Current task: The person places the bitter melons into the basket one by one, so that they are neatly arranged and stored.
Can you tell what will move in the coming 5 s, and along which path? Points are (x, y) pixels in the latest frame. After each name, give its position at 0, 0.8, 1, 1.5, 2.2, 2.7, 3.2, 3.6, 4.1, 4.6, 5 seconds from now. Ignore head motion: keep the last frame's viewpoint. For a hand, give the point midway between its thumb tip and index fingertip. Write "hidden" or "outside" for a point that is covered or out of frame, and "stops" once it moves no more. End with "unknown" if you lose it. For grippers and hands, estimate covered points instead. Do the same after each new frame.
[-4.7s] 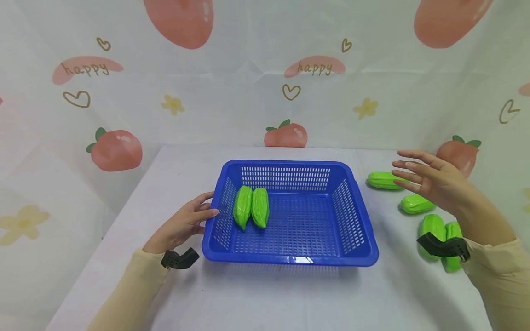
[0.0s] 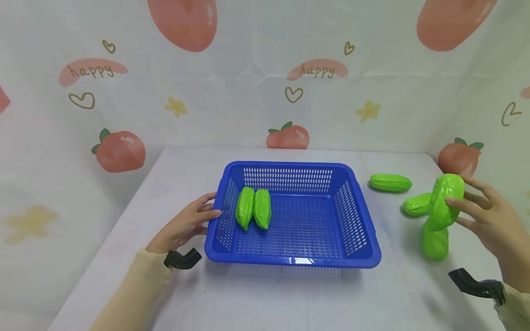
green bitter melon: (445, 201) (376, 166) (354, 169) (313, 176) (295, 190) (285, 202) (281, 208) stops
right hand: (455, 188) (387, 154) (364, 154) (319, 160) (295, 177) (283, 189) (279, 195) stops

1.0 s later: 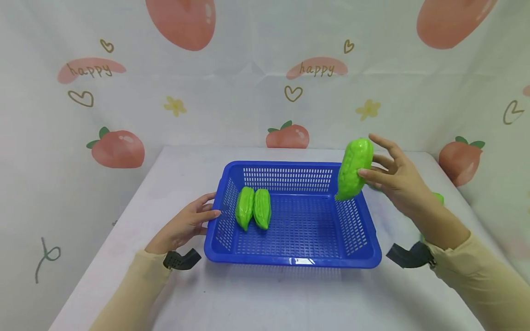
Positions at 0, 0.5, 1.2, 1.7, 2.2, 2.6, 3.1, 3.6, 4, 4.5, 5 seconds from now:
green bitter melon: (354, 168) (313, 175) (295, 189) (285, 201) (281, 207) stops
right hand: (365, 153) (319, 159) (295, 176) (283, 188) (279, 194) stops

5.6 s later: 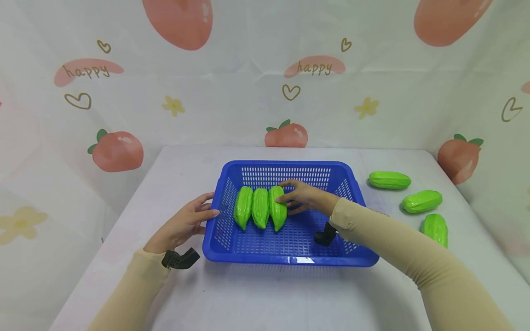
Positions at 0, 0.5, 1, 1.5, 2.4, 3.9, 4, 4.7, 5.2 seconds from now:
right hand: (275, 193) (281, 179) (302, 158) (343, 148) (442, 155) unknown

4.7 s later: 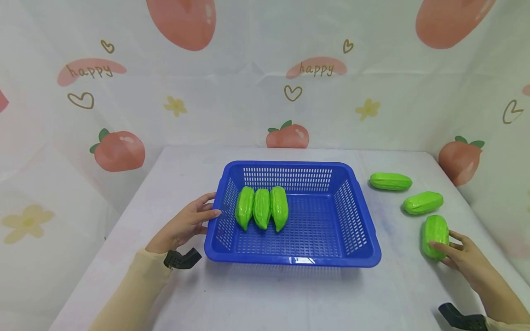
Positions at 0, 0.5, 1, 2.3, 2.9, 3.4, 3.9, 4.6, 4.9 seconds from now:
green bitter melon: (436, 237) (433, 234) hidden (402, 181) (361, 170) (331, 170) (315, 182) (304, 200) (302, 204)

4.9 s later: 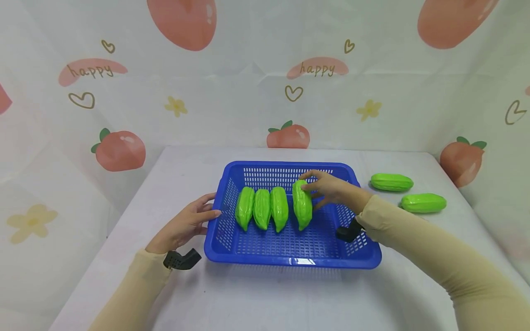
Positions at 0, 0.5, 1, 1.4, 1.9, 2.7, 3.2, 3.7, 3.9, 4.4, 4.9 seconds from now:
right hand: (299, 184) (297, 187) (296, 188) (295, 189) (293, 190) (293, 191) (293, 190) (293, 188) (295, 185) (302, 175) (331, 159)

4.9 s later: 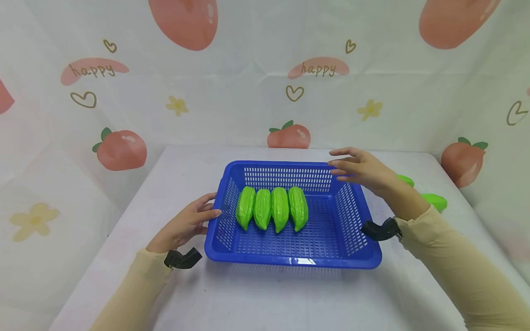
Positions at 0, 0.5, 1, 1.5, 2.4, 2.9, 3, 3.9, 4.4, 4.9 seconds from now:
green bitter melon: (435, 202) (435, 202) (435, 202) (435, 202) (435, 202) (435, 202) (435, 202) (418, 203) stops
right hand: (331, 159) (387, 152) (424, 164) (439, 176) (447, 183) (436, 188) (434, 190) (426, 200) (419, 201) (420, 202)

